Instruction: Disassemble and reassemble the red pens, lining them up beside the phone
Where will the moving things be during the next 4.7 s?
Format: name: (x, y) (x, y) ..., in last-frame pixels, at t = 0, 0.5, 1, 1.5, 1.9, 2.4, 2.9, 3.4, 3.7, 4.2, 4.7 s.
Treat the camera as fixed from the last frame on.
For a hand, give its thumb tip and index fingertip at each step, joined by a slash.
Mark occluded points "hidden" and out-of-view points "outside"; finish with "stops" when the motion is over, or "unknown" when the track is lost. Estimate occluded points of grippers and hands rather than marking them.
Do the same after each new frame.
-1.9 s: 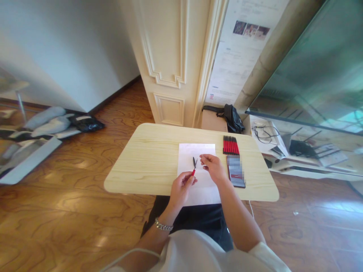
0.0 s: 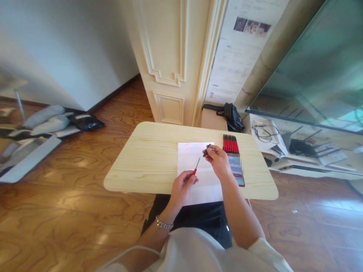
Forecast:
red pen barrel with refill: (193, 174) (196, 175) (196, 175) (197, 182) (196, 182) (196, 182) (195, 183) (198, 184) (199, 185) stops
black pen grip section: (207, 150) (208, 151) (207, 151) (202, 163) (201, 163) (201, 162) (202, 166) (201, 167) (201, 166) (200, 168) (200, 169)
left hand: (195, 176)/(195, 173) (197, 177)/(198, 174) (198, 178)/(197, 174) (199, 176)/(201, 176) (200, 176)/(199, 174) (199, 174)/(200, 174) (200, 177)/(199, 176) (202, 178)/(200, 178) (201, 177)/(203, 177) (202, 179)/(202, 180) (203, 180)/(202, 181)
right hand: (209, 150)/(207, 148) (210, 151)/(209, 149) (208, 152)/(207, 151) (204, 163)/(201, 162) (201, 163)/(199, 161) (207, 159)/(202, 158) (201, 162)/(203, 164) (202, 162)/(200, 163) (204, 161)/(199, 162) (200, 164)/(200, 168) (200, 165)/(198, 168)

